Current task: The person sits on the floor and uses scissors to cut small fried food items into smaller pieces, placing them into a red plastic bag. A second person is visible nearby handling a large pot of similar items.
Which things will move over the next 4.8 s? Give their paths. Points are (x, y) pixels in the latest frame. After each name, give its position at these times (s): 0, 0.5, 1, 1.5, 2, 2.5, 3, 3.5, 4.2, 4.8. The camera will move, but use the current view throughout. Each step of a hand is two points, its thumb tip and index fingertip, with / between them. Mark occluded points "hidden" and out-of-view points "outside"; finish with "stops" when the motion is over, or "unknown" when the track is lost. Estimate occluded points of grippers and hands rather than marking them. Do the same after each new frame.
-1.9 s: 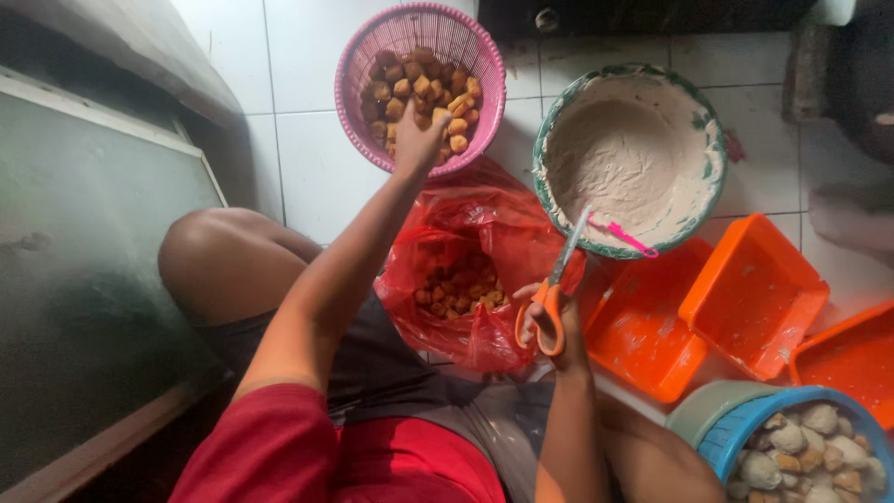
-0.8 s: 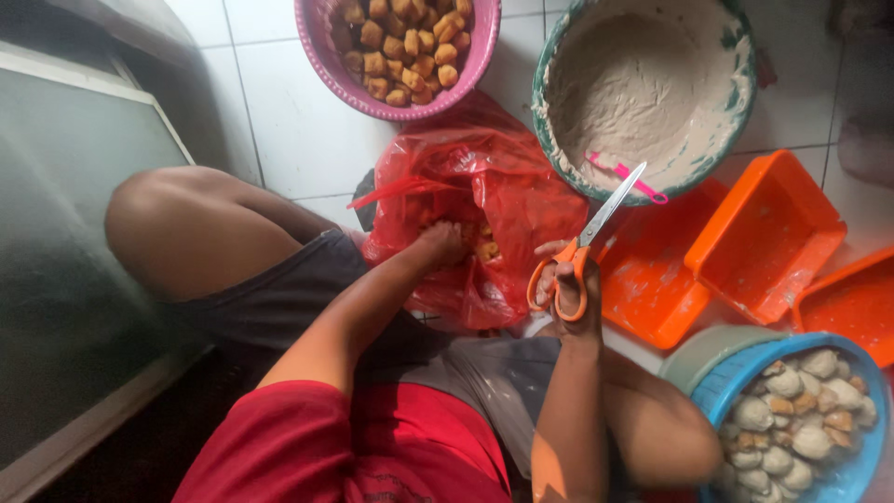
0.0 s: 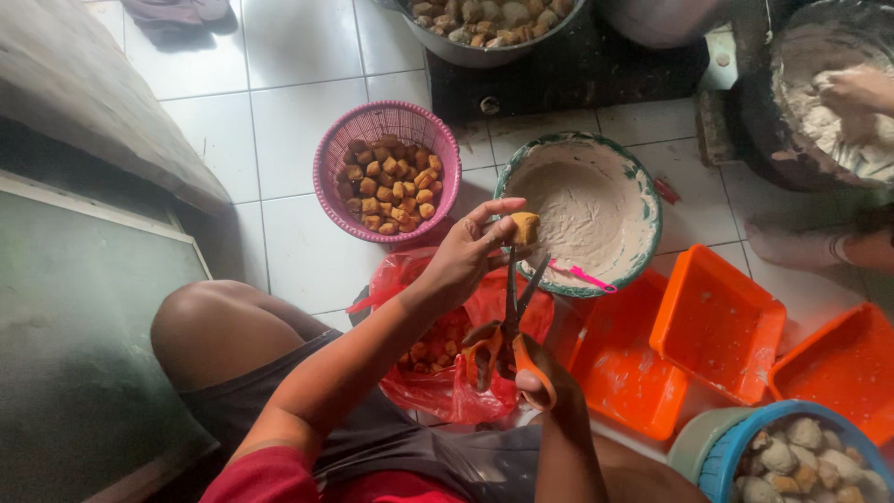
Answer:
orange-handled scissors: (510, 326) (516, 310) (509, 306) (521, 317) (519, 319) (518, 320) (525, 323) (523, 330) (498, 314) (544, 293)
fried tofu cube: (524, 228) (531, 263) (499, 252) hidden hidden hidden hidden hidden hidden hidden
fried tofu cube: hidden hidden hidden hidden hidden hidden (506, 224) (532, 278) (445, 231) (510, 280)
left hand: (508, 225)/(520, 207) (526, 266)/(530, 249) (489, 255)/(496, 250) (439, 242)/(439, 239) (438, 368)/(434, 364) (437, 367)/(437, 361) (498, 233)/(513, 221) (524, 274)/(538, 249) (441, 236)/(442, 223) (501, 276)/(507, 272)
right hand: (500, 370)/(472, 348) (505, 329)/(488, 326) (500, 320)/(486, 320) (502, 339)/(493, 332) (508, 335)/(496, 331) (507, 335)/(494, 332) (541, 363)/(483, 333) (514, 373)/(483, 340) (478, 327)/(476, 325) (512, 301)/(511, 303)

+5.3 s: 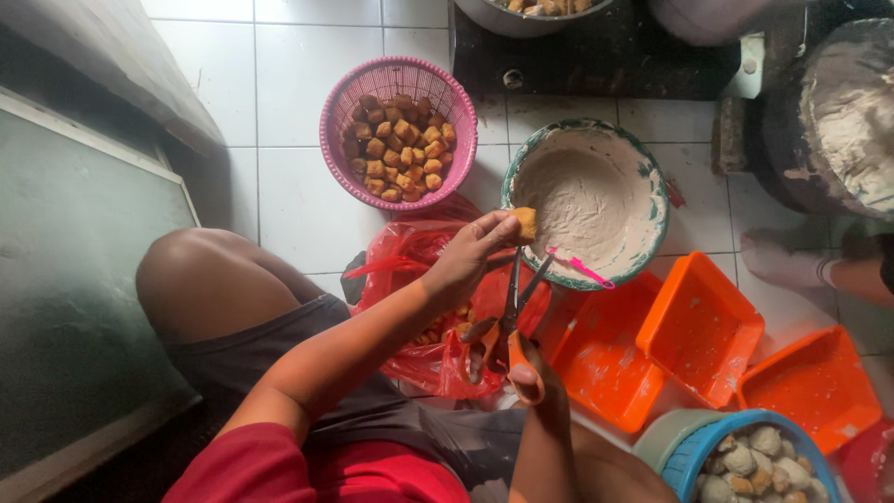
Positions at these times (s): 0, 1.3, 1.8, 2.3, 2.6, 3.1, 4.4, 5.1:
orange-handled scissors: (510, 323) (546, 323) (538, 317) (525, 319) (509, 337) (518, 341) (516, 317) (527, 318)
fried tofu cube: hidden hidden hidden (483, 279) (516, 239) (537, 287) hidden hidden
left hand: (512, 222)/(523, 226) (468, 295)/(465, 298) (440, 330)/(442, 318) (486, 284)/(478, 283) (510, 241)/(521, 243) (533, 293)/(540, 294) (439, 215)/(431, 200) (439, 345)/(436, 327)
right hand: (522, 372)/(471, 338) (530, 342)/(517, 330) (517, 335)/(509, 329) (518, 348)/(496, 330) (510, 382)/(481, 357) (497, 372)/(488, 352) (504, 332)/(491, 331) (515, 331)/(500, 330)

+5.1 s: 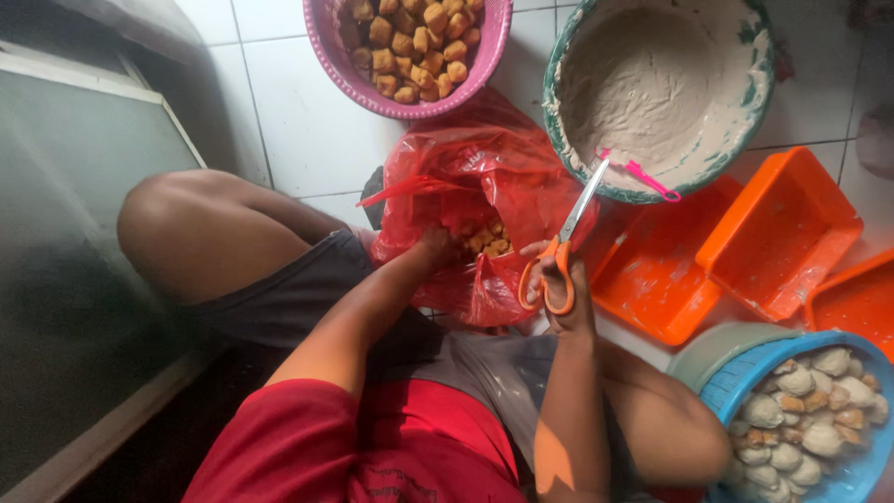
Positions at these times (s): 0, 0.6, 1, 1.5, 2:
orange-handled scissors: (562, 242) (553, 262) (543, 260) (541, 283) (539, 287)
fried tofu cube: hidden (530, 159) (554, 162) (561, 167) (556, 158)
left hand: (464, 256)/(461, 236) (530, 173)/(539, 171) (540, 155)/(567, 161) (546, 159)/(578, 163) (542, 154)/(580, 152)
right hand: (546, 259)/(529, 253) (558, 312)/(518, 271) (510, 306)/(506, 262) (557, 356)/(488, 285) (569, 358)/(500, 312)

